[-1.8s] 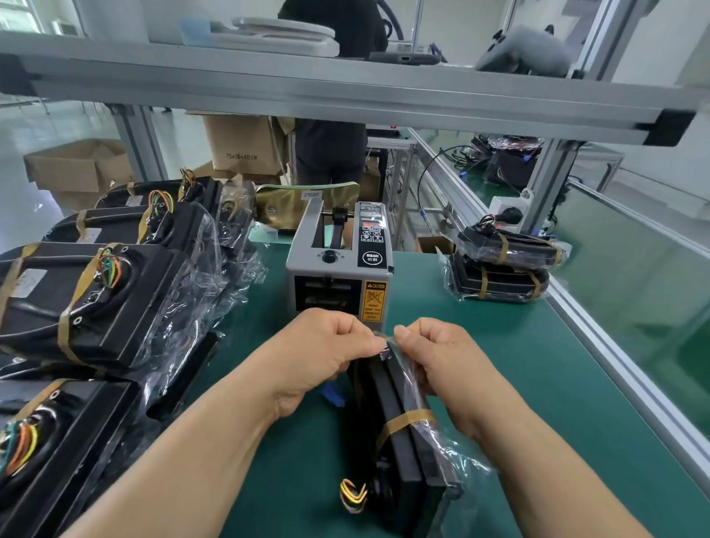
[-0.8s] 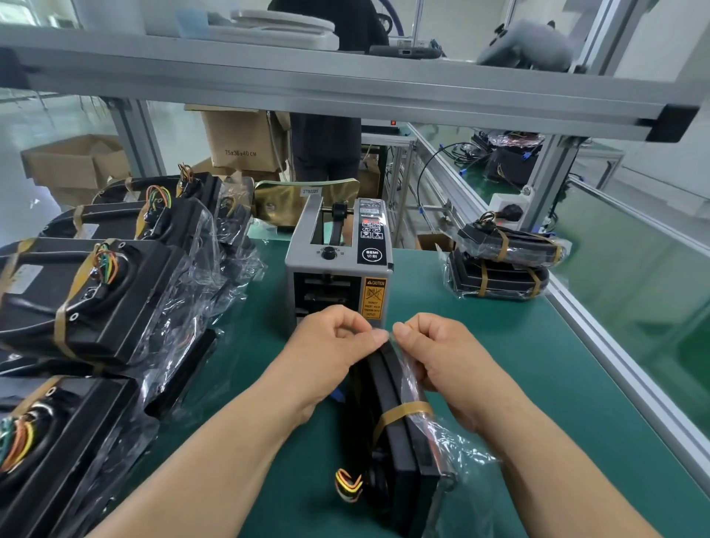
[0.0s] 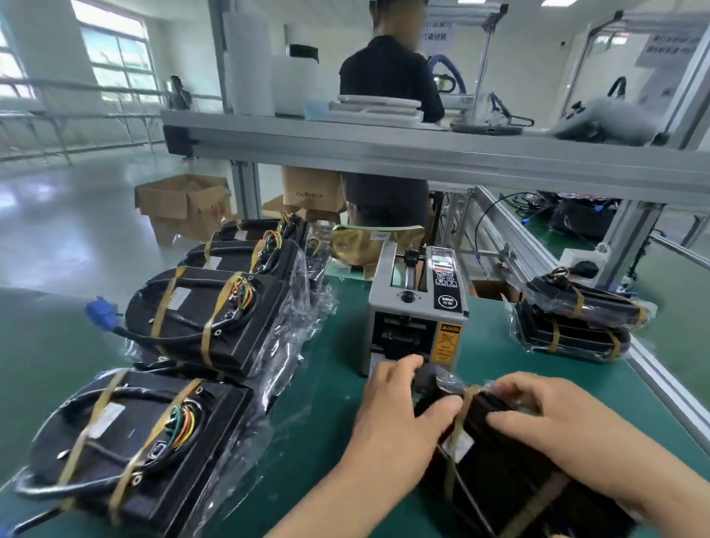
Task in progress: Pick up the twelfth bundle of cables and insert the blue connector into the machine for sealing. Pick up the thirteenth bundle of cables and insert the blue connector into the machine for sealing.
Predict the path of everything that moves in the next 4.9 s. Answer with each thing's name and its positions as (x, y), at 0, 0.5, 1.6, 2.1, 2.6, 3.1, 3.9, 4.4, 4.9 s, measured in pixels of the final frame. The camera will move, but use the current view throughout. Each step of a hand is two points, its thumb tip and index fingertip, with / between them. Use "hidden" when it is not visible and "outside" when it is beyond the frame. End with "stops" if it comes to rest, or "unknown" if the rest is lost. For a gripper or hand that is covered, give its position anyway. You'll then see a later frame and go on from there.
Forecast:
black lamp unit with taped cable and plastic film: (516, 466) (353, 279) (242, 237) (241, 238) (257, 241) stops
black lamp unit with taped cable and plastic film: (585, 303) (585, 303) (585, 303) (585, 303) (585, 303) (585, 303) (568, 311) (562, 351) (551, 417)
left hand: (457, 394)/(430, 356) (281, 168)/(278, 215) (203, 226)/(198, 237) (189, 218)/(186, 222) (250, 164)/(269, 148) (563, 299)/(555, 314) (556, 295)/(541, 300) unknown
right hand: (480, 414)/(479, 408) (431, 175)/(403, 196) (273, 238)/(292, 206) (274, 237)/(315, 206) (394, 256)/(385, 237) (617, 346)/(616, 353) (592, 306)/(589, 315) unknown

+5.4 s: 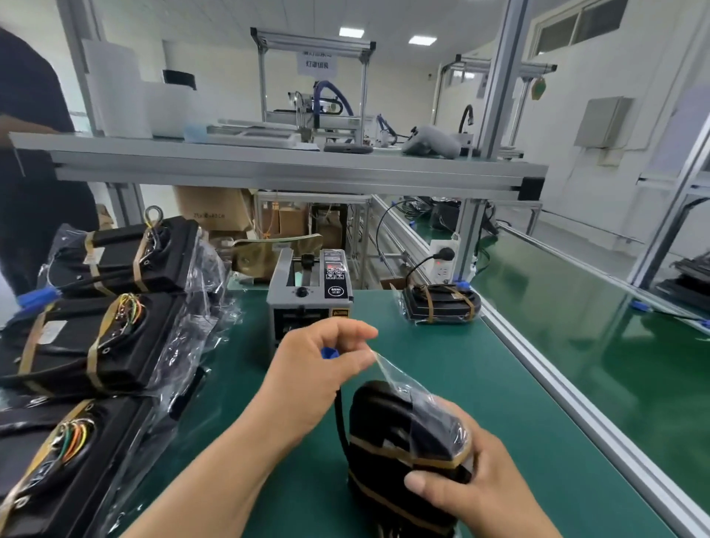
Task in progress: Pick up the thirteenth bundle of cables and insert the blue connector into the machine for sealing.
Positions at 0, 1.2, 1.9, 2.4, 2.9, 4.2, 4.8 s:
black lamp unit with taped cable and plastic film: (408, 457) (402, 410) (423, 426) hidden hidden (417, 423) (412, 422)
left hand: (369, 355)/(376, 331) (411, 394)/(393, 397) (348, 341)/(349, 325) unknown
right hand: (402, 493)/(397, 404) (393, 432)/(406, 367) (402, 446)/(411, 364) unknown

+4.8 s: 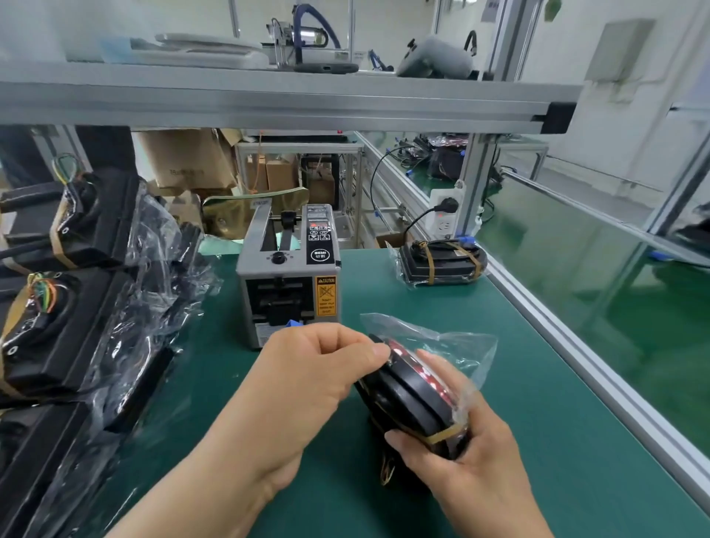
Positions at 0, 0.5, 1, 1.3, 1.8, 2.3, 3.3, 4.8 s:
black lamp unit with taped cable and plastic film: (413, 399) (414, 400) (413, 401) (415, 401) (410, 401) (414, 403) (384, 407) (382, 394)
left hand: (389, 344)/(384, 361) (394, 347)/(386, 364) (393, 346)/(388, 364) (393, 351)/(387, 360) (390, 348)/(366, 360) (403, 357)/(367, 338) (381, 424)/(390, 355) (398, 375)/(388, 387)
right hand: (388, 458)/(404, 368) (384, 458)/(402, 366) (384, 460)/(402, 364) (383, 458)/(401, 367) (384, 463)/(397, 370) (386, 471)/(405, 374) (445, 384)/(445, 381) (392, 479)/(405, 405)

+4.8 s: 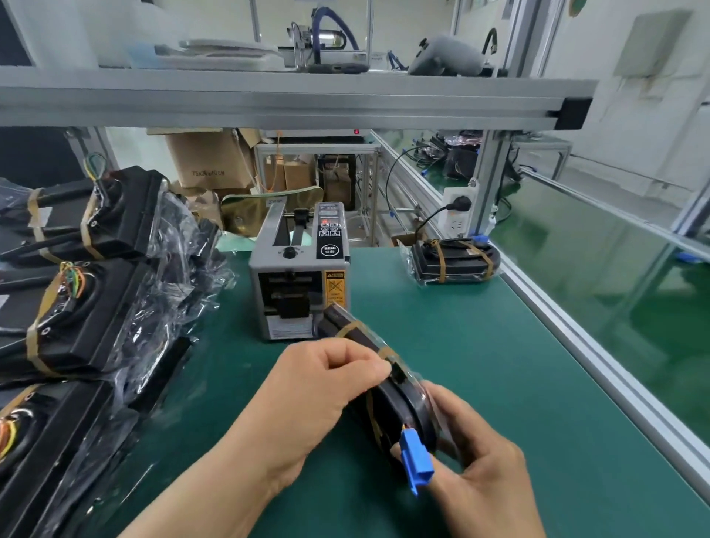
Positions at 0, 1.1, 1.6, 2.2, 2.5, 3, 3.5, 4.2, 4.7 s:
black lamp unit with taped cable and plastic film: (386, 386) (383, 390) (381, 391) (380, 388) (378, 388) (368, 389) (369, 380) (370, 386) (370, 387)
left hand: (398, 364)/(388, 376) (391, 373)/(390, 373) (378, 373)/(371, 353) (390, 372)/(367, 364) (387, 379)/(370, 361) (289, 297)/(295, 300) (297, 291)/(291, 294) (334, 302)/(327, 315) (334, 308)/(332, 320)
right hand: (394, 468)/(408, 397) (383, 474)/(405, 401) (380, 477)/(403, 402) (389, 472)/(411, 403) (408, 451)/(408, 390) (356, 360)/(362, 366) stops

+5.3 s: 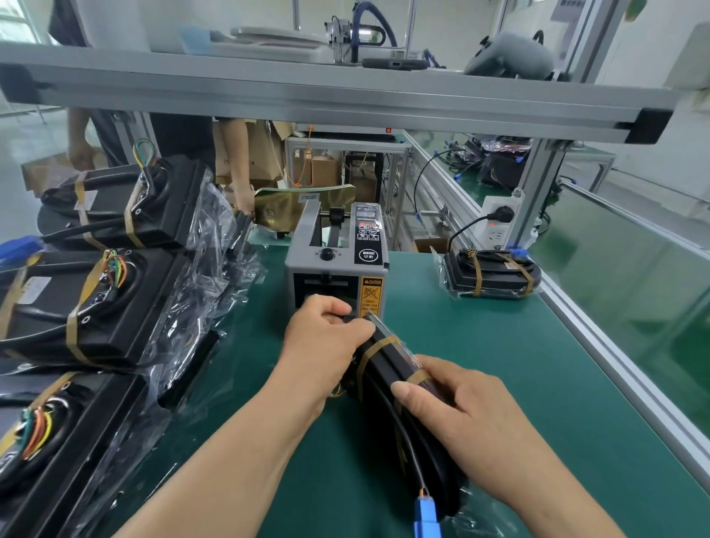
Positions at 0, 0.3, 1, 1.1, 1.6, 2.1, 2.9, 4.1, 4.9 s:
black lamp unit with taped cable and plastic film: (406, 410) (407, 408) (424, 411) (430, 410) (438, 379) (447, 399) (443, 398) (413, 374) (441, 382)
left hand: (372, 322)/(356, 308) (363, 311)/(359, 323) (322, 291)/(323, 295) (325, 291)/(323, 295) (346, 282)/(338, 294) (427, 327)/(421, 340) (413, 328)/(415, 339) (390, 292)/(384, 297) (421, 347)/(413, 319)
right hand: (396, 382)/(397, 381) (393, 382)/(396, 382) (372, 338)/(406, 353) (382, 339)/(409, 355) (448, 379)/(439, 330) (448, 417)/(444, 349) (434, 416)/(439, 356) (420, 386)/(428, 328) (465, 318)/(470, 313)

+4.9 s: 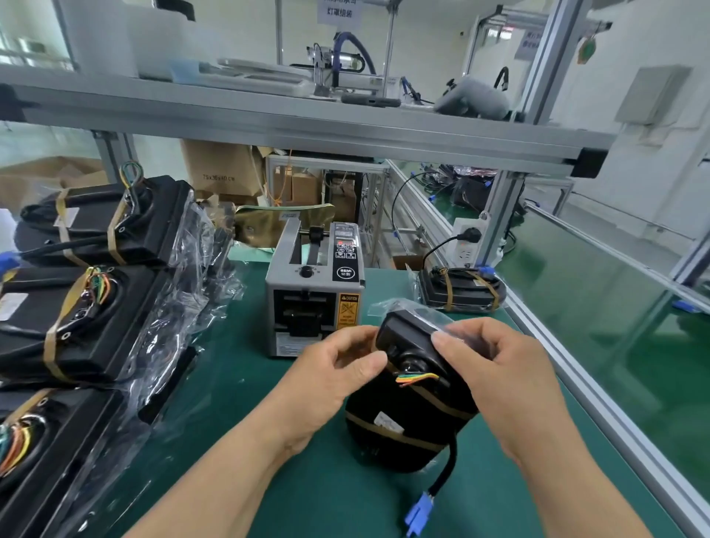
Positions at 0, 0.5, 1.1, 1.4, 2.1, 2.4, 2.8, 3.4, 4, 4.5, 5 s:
black lamp unit with taped cable and plastic film: (410, 390) (371, 383) (382, 409) (384, 406) (370, 404) (367, 403) (379, 423) (386, 421) (388, 420) (388, 420) (388, 399)
left hand: (393, 359)/(386, 333) (392, 381)/(402, 337) (393, 408)/(410, 359) (394, 382)/(394, 345) (305, 306)/(308, 313) (300, 308)/(297, 311) (416, 402)/(409, 413) (416, 404)/(405, 414) (420, 409)/(383, 394) (402, 384)/(392, 399) (412, 399)/(388, 394)
right hand: (432, 331)/(436, 327) (419, 350)/(414, 325) (436, 352)/(430, 356) (434, 377)/(439, 375) (427, 383)/(428, 388) (423, 389)/(425, 394) (419, 389)/(422, 401) (419, 388)/(421, 401) (421, 390)/(423, 401) (402, 407)/(420, 396) (361, 350)/(377, 334)

